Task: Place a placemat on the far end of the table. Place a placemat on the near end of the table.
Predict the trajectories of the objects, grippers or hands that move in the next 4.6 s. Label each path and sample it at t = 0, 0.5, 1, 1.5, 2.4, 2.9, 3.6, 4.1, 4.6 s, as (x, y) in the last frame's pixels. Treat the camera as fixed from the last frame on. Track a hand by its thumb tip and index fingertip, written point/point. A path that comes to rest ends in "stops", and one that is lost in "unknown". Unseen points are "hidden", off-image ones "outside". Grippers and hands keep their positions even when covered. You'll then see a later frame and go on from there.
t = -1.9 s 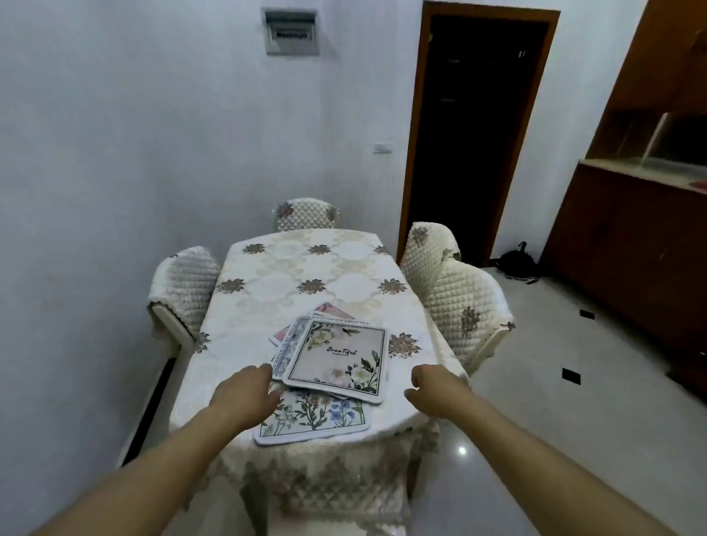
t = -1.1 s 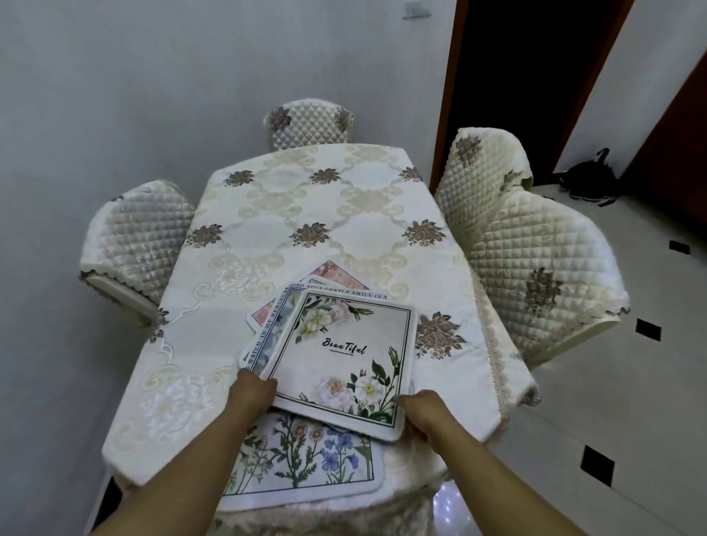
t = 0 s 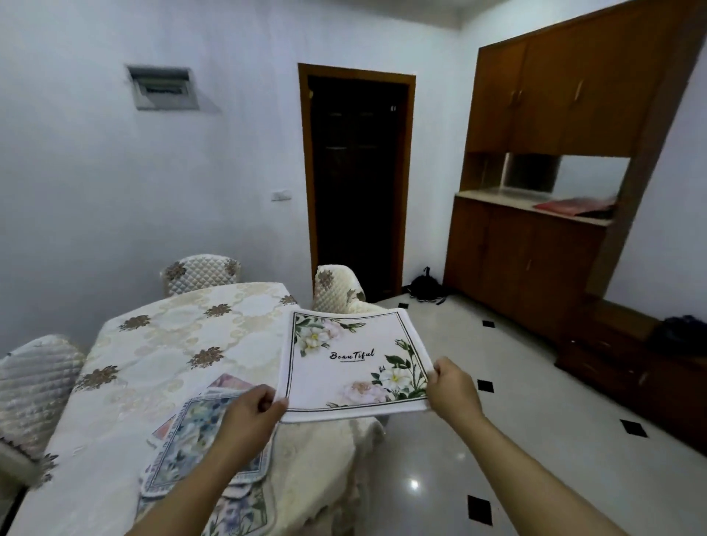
white floral "Beautiful" placemat: (353, 362) (504, 296) (462, 253) (416, 229) (307, 246) (263, 282) (260, 313) stops
left hand: (284, 403)/(268, 419) (456, 321)/(451, 330) (427, 270)/(425, 275) (394, 242)/(392, 248) (313, 257)/(316, 262) (286, 285)/(292, 287) (287, 315)/(290, 315) (314, 309)/(314, 313) (405, 304)/(409, 309)
right hand: (435, 372)/(434, 380) (571, 300)/(574, 307) (510, 254)/(512, 258) (449, 227)/(452, 231) (324, 234)/(328, 237) (268, 266)/(272, 266) (268, 293)/(270, 294) (283, 282)/(279, 285) (356, 290)/(350, 291)

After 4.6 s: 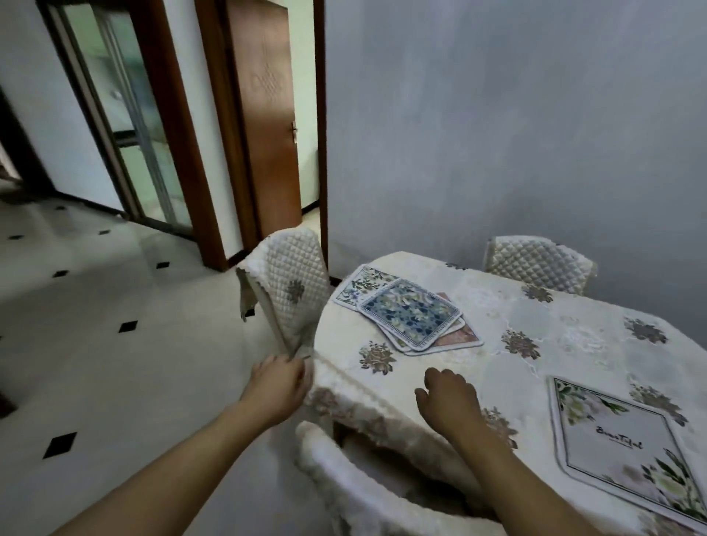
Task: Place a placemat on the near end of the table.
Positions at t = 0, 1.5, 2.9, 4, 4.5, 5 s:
left hand: (306, 376)/(299, 378) (250, 218)/(254, 217) (348, 212)/(352, 213) (425, 253)/(432, 257) (443, 305)/(453, 312) (449, 300)/(449, 299)
right hand: (418, 387)/(429, 388) (285, 234)/(292, 235) (330, 231)/(332, 235) (380, 262)/(374, 256) (385, 286)/(382, 288) (380, 288)/(382, 286)

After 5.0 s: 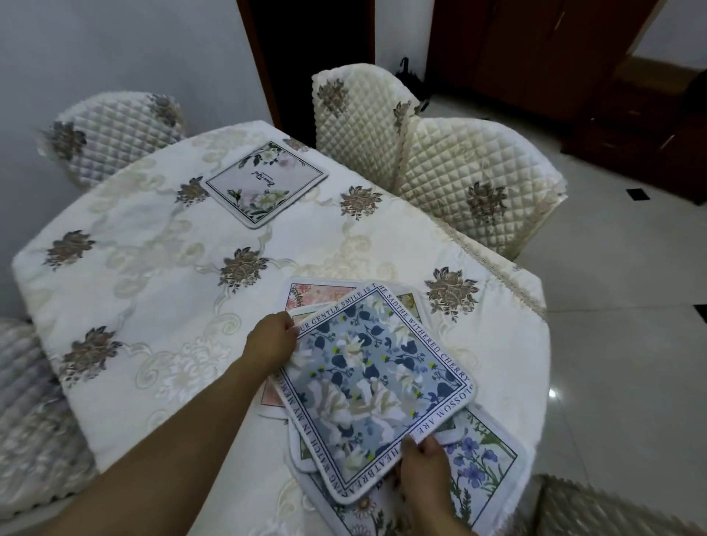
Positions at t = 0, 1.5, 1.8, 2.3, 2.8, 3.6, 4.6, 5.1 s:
blue floral placemat: (365, 385) outside outside outside outside outside outside outside
left hand: (295, 327)/(291, 335) outside outside outside outside (646, 15)/(654, 18) outside outside

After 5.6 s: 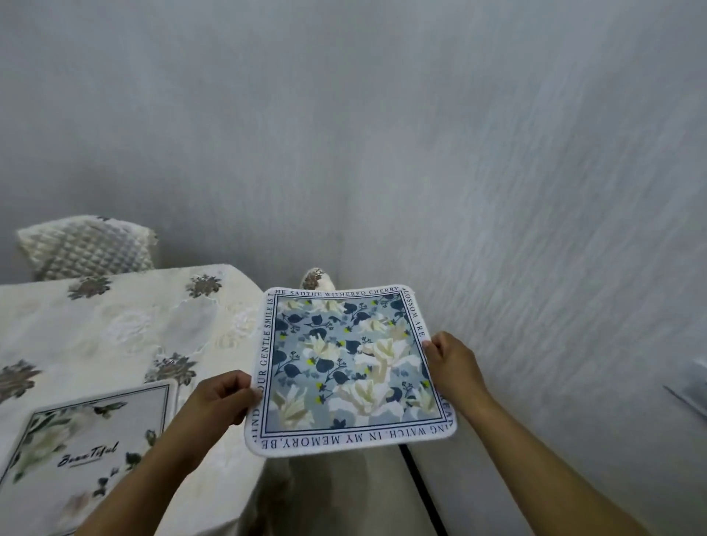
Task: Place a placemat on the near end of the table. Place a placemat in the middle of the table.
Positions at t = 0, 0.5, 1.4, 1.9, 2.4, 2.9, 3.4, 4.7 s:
blue floral placemat: (345, 367) (301, 283) (220, 308) (225, 330) (223, 331) (224, 329) (181, 294) (181, 294)
left hand: (257, 393)/(253, 406) (253, 313)/(254, 319) (238, 326)/(243, 324) (253, 346)/(259, 343) (255, 337)/(244, 345) (254, 326)/(246, 338) (226, 292)/(219, 303) (161, 210)/(156, 217)
right hand: (426, 340)/(433, 361) (338, 250)/(346, 258) (217, 268)/(223, 270) (215, 290)/(222, 289) (233, 296)/(219, 293) (241, 298)/(229, 298) (214, 253)/(211, 254) (150, 166)/(147, 167)

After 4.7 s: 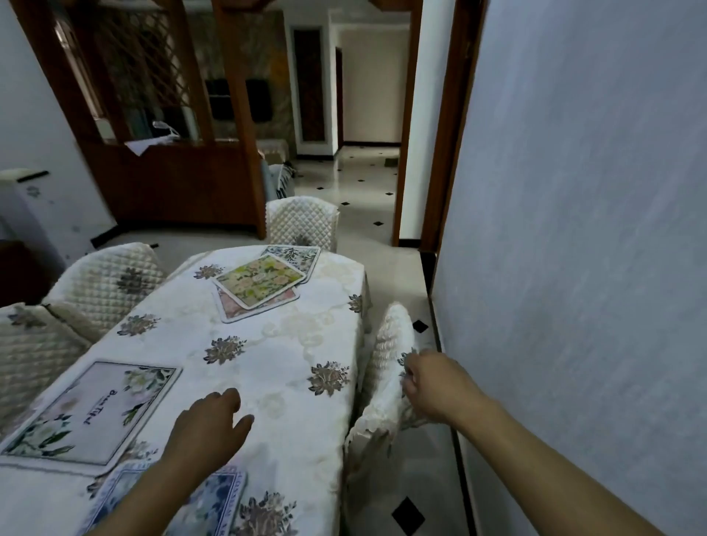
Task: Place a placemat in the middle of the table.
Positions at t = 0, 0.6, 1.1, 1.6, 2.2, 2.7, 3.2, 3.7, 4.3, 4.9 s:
green and yellow floral placemat: (258, 281) (258, 281) (258, 281) (258, 281) (258, 281) (258, 281) (263, 280) (265, 276) (292, 297) (294, 325)
left hand: (255, 410)/(239, 405) (289, 318)/(277, 318) (299, 308)/(287, 314) (309, 289)/(300, 295) (313, 271)/(305, 277) (291, 263)/(285, 269) (286, 280)/(294, 278) (280, 280)/(285, 278) (297, 315)/(303, 315) (293, 354)/(300, 358)
right hand: (403, 375)/(412, 373) (381, 271)/(388, 274) (342, 247)/(347, 247) (330, 234)/(336, 231) (320, 227)/(324, 227) (284, 236)/(288, 234) (260, 255)/(257, 255) (257, 253)/(263, 253) (304, 268)/(312, 264) (313, 289)/(322, 282)

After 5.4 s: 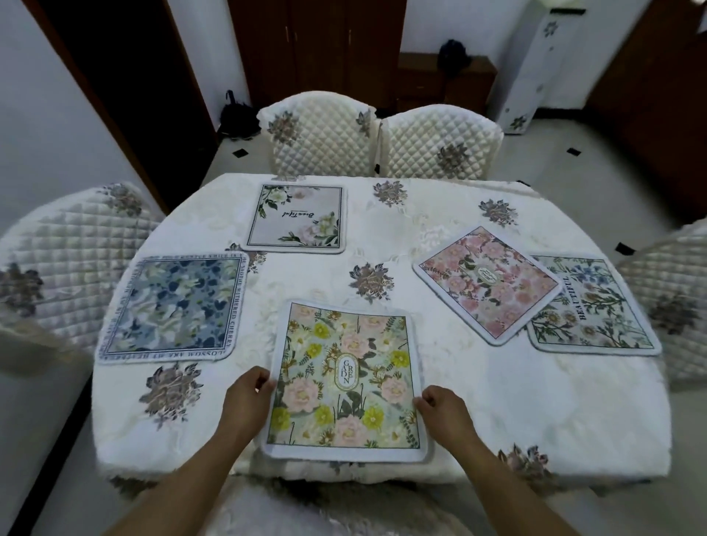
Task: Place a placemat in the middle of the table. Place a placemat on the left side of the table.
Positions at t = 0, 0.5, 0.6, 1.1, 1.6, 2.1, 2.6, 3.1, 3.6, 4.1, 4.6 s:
left hand: (270, 379)/(269, 389) (273, 392)/(272, 400) (274, 393)/(272, 401) (323, 421)/(309, 388) (322, 423)/(309, 391) (346, 399)/(336, 390) (493, 416)/(473, 408) (614, 383)/(588, 370) outside outside outside
right hand: (418, 399)/(429, 413) (413, 412)/(421, 426) (414, 410)/(422, 425) (356, 431)/(364, 396) (361, 434)/(364, 394) (485, 420)/(493, 423) (649, 414)/(653, 411) outside outside outside outside

